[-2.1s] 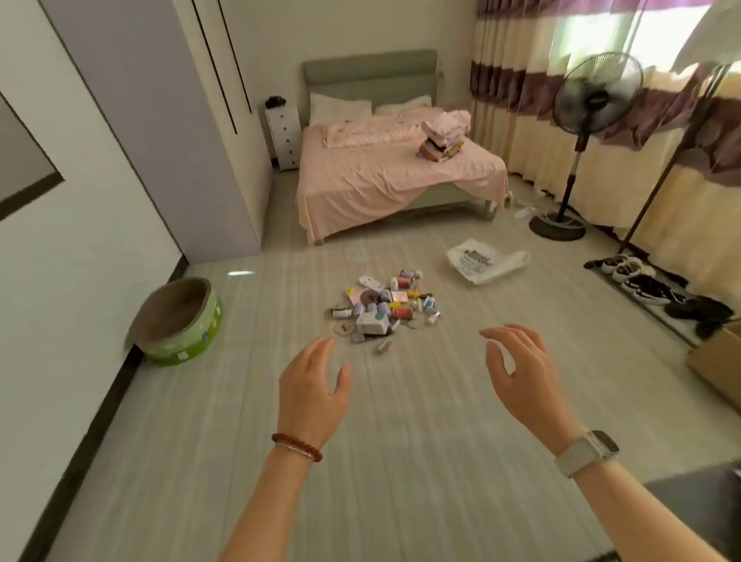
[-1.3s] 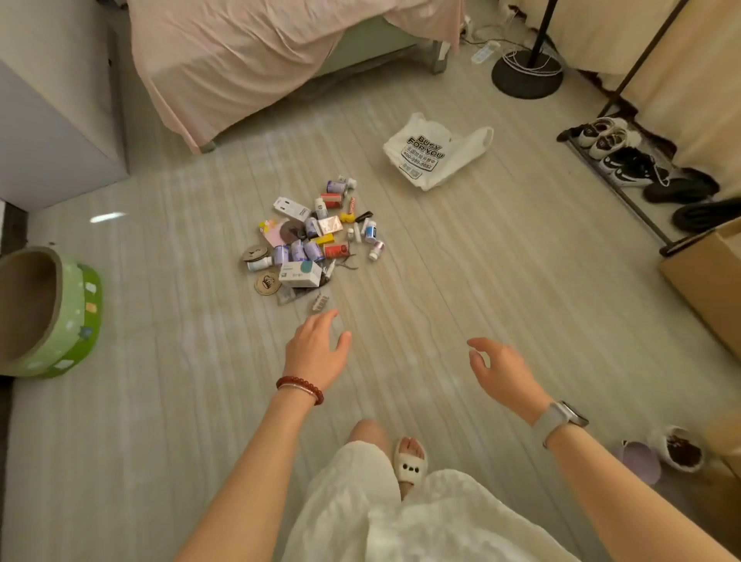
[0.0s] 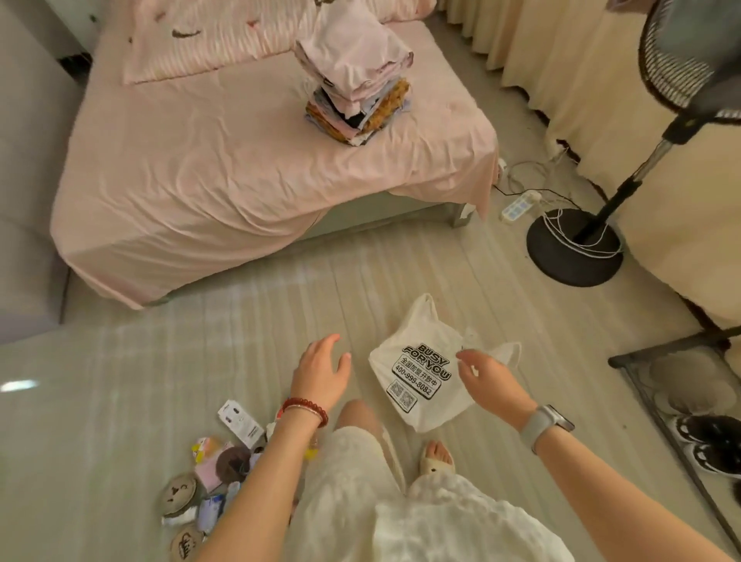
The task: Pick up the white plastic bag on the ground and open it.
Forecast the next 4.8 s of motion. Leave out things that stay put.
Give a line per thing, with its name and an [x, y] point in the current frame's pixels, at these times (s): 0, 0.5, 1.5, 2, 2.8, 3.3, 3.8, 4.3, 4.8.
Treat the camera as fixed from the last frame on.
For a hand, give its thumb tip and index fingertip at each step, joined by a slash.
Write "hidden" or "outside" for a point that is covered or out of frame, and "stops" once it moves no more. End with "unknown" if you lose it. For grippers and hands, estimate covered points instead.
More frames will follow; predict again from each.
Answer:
white printed plastic bag: [426, 371] [426, 371] [426, 371] [433, 364] [427, 247] [296, 272] [189, 311] [137, 291] [91, 359]
left hand: [344, 351]/[336, 333] [291, 192]/[291, 186] [448, 242]/[454, 244] [434, 269]/[443, 272] [405, 262]/[407, 275] [292, 283]/[287, 284] [167, 303]/[182, 297] [114, 358]/[124, 342] [50, 343]/[15, 365]
right hand: [462, 360]/[457, 358] [380, 207]/[382, 211] [444, 292]/[447, 308] [427, 330]/[425, 333] [386, 263]/[387, 265] [240, 283]/[243, 288] [108, 304]/[110, 322] [72, 314]/[76, 321] outside

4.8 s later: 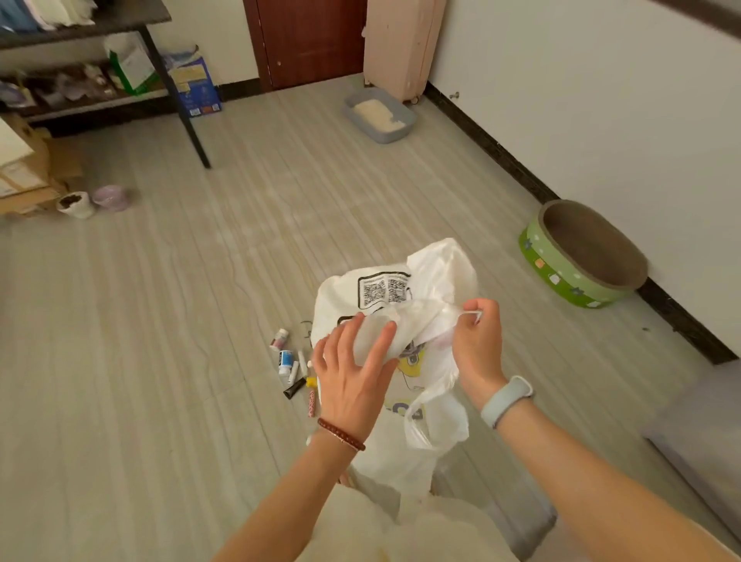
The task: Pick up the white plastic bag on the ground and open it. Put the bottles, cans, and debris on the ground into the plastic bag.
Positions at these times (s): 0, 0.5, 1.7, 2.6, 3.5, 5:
white printed plastic bag: [399, 365] [438, 390] [435, 454] [299, 420] [239, 408] [231, 431]
left hand: [396, 355]/[386, 322] [379, 343]/[397, 342] [378, 361]/[363, 384] [226, 414]/[238, 420] [245, 428]/[233, 427] [285, 438]/[279, 431]
right hand: [472, 314]/[464, 300] [483, 356]/[477, 347] [498, 395]/[478, 378] [301, 373]/[285, 359] [268, 403]/[272, 410] [289, 421]/[281, 419]

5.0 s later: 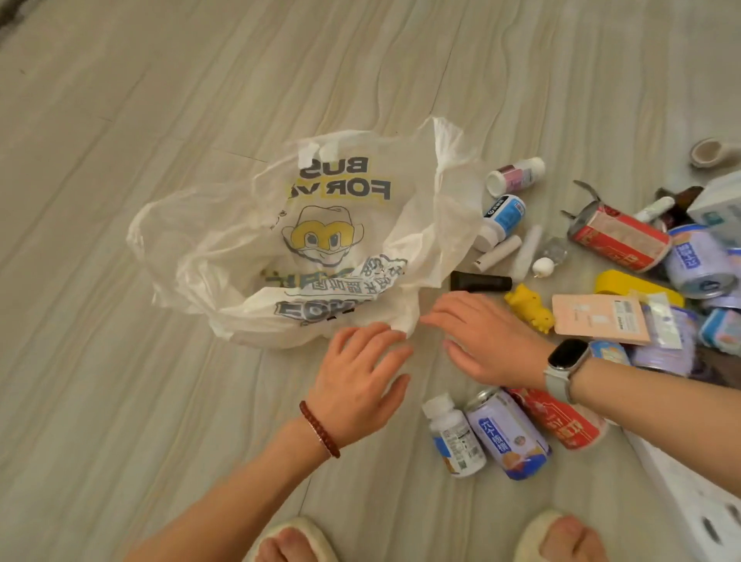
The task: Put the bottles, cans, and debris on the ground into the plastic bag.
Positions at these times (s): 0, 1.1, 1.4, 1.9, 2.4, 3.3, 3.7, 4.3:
white pill bottle with barcode label: [455, 437] [309, 225] [317, 254] [310, 266] stops
lavender and blue can: [507, 433] [378, 232] [353, 245] [355, 254] stops
pink leopard-print tube: [487, 350] [487, 350] [487, 350] [491, 345] [495, 341] [284, 240] [288, 246] [285, 271]
red can: [562, 415] [562, 415] [562, 415] [562, 415] [531, 392] [382, 228] [383, 234] [391, 247]
white drink bottle with light blue label: [608, 353] [608, 353] [608, 353] [608, 353] [608, 353] [608, 353] [602, 361] [595, 369]
left hand: [409, 369]/[410, 342] [319, 245]/[281, 217] [308, 258]/[296, 240] [395, 318]/[399, 296] [487, 363]/[479, 334] [283, 252]/[269, 249] [305, 267]/[299, 260] [493, 334]/[516, 307]
right hand: [443, 340]/[425, 319] [366, 270]/[374, 185] [344, 268]/[346, 219] [450, 321]/[435, 313] [519, 416]/[538, 359] [359, 223]/[389, 168] [375, 257]/[386, 214] [572, 379]/[596, 351]

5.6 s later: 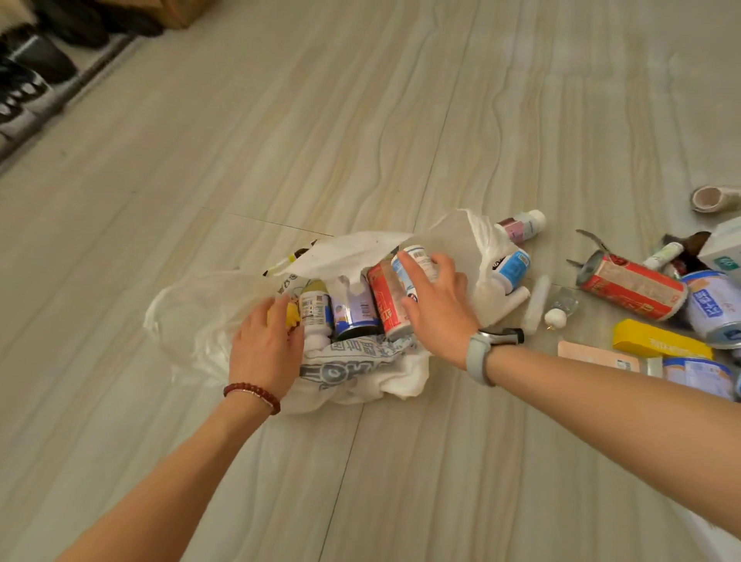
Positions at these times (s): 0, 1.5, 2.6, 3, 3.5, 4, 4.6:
white printed plastic bag: [336, 319] [336, 319] [336, 319] [364, 328] [373, 369] [357, 367] [357, 367]
small yellow toy: [291, 313] [278, 323] stops
white drink bottle with light blue label: [413, 271] [452, 314] stops
black tube: [506, 336] [465, 373] [288, 338] stops
peach card packet: [600, 357] [578, 388] [344, 303] stops
flat white box: outside outside outside outside outside outside [723, 543]
left hand: [298, 321]/[283, 294] [504, 396]/[531, 368] [339, 389]/[330, 364] [341, 363]/[347, 364] [394, 420]/[381, 425] [516, 444]/[518, 423] [621, 482]/[661, 449]
right hand: [408, 291]/[400, 247] [576, 393]/[595, 367] [394, 375]/[380, 327] [421, 347]/[402, 338] [477, 429]/[466, 431] [577, 459]/[559, 433] outside

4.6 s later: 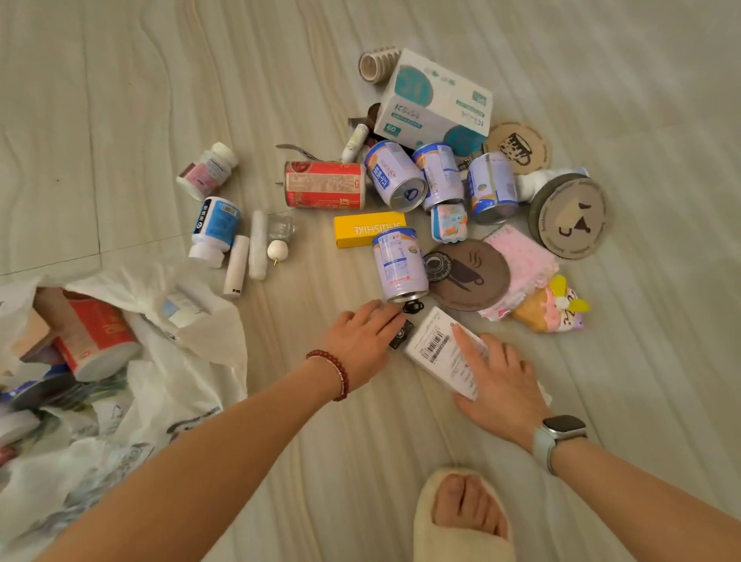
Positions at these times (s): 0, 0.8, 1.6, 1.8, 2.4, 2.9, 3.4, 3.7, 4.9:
small black packet: [401, 334] [21, 436] outside outside stops
flat white box: [463, 359] [217, 366] [102, 407] [126, 403] stops
white bottle with blue and black label: [214, 229] [214, 229] [214, 229] [214, 229] [212, 219] [137, 161] [42, 434] outside outside
small glass bottle with round white cap: [279, 238] [279, 238] [279, 238] [279, 238] [280, 246] [273, 242] [62, 379] [74, 395] hidden
white tube: [236, 265] [236, 265] [236, 265] [236, 265] [236, 265] [236, 265] [236, 265] [236, 265] [159, 226]
translucent white tube: [258, 245] [258, 245] [258, 245] [258, 245] [258, 245] [258, 245] [258, 245] [258, 245] [251, 218]
left hand: [377, 366]/[396, 320] [85, 448]/[86, 368] outside outside [214, 227]/[192, 213] [151, 177]/[115, 132] [29, 473]/[16, 424] outside [168, 237]/[159, 232]
right hand: [451, 386]/[458, 316] [222, 433]/[189, 336] [58, 453]/outside [1, 393]/outside [267, 253]/[258, 218] [257, 247]/[261, 228] [19, 405]/[15, 369] [69, 402]/[31, 382] [244, 225]/[258, 234]

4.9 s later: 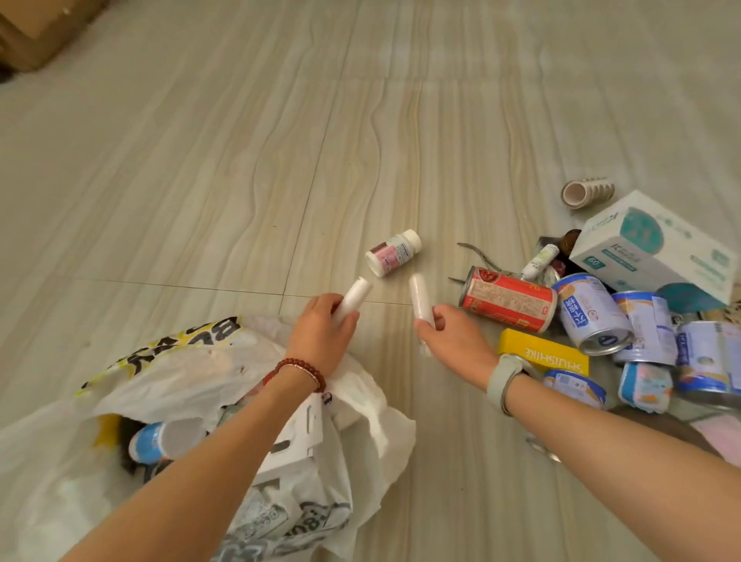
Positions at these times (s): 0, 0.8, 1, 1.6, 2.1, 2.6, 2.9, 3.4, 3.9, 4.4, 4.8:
white printed plastic bag: [220, 440] [220, 440] [220, 440] [220, 440] [220, 440] [220, 440] [220, 440] [220, 440] [220, 440] [235, 433] [206, 440]
white tube: [352, 299] [147, 500] [149, 499] [153, 497] hidden hidden hidden hidden hidden hidden hidden
translucent white tube: [421, 308] [234, 460] [253, 450] stops
long yellow box: [544, 352] [544, 352] [544, 352] [544, 352] [540, 369] [416, 304] [168, 444] [169, 482] [166, 493] stops
lavender and blue can: [574, 390] [574, 390] [574, 390] [563, 414] [595, 462] [498, 423] [244, 482] [255, 385] [265, 386] stops
left hand: [352, 308]/[343, 299] [154, 491]/[152, 465] [155, 446]/[171, 411] [475, 333]/[476, 299] [515, 395]/[507, 360] [405, 336]/[391, 270] [173, 478]/[182, 396] [161, 538]/[151, 488] [200, 478]/[170, 386] [110, 328]/[121, 347] [107, 355]/[92, 321]
right hand: [419, 317]/[426, 328] [250, 439]/[236, 421] [236, 446]/[212, 424] [541, 452]/[536, 380] [586, 508]/[569, 440] [489, 441]/[482, 365] [257, 500]/[244, 390] [280, 416]/[266, 407] [324, 349]/[337, 292] [327, 261]/[333, 294] [295, 298]/[302, 272]

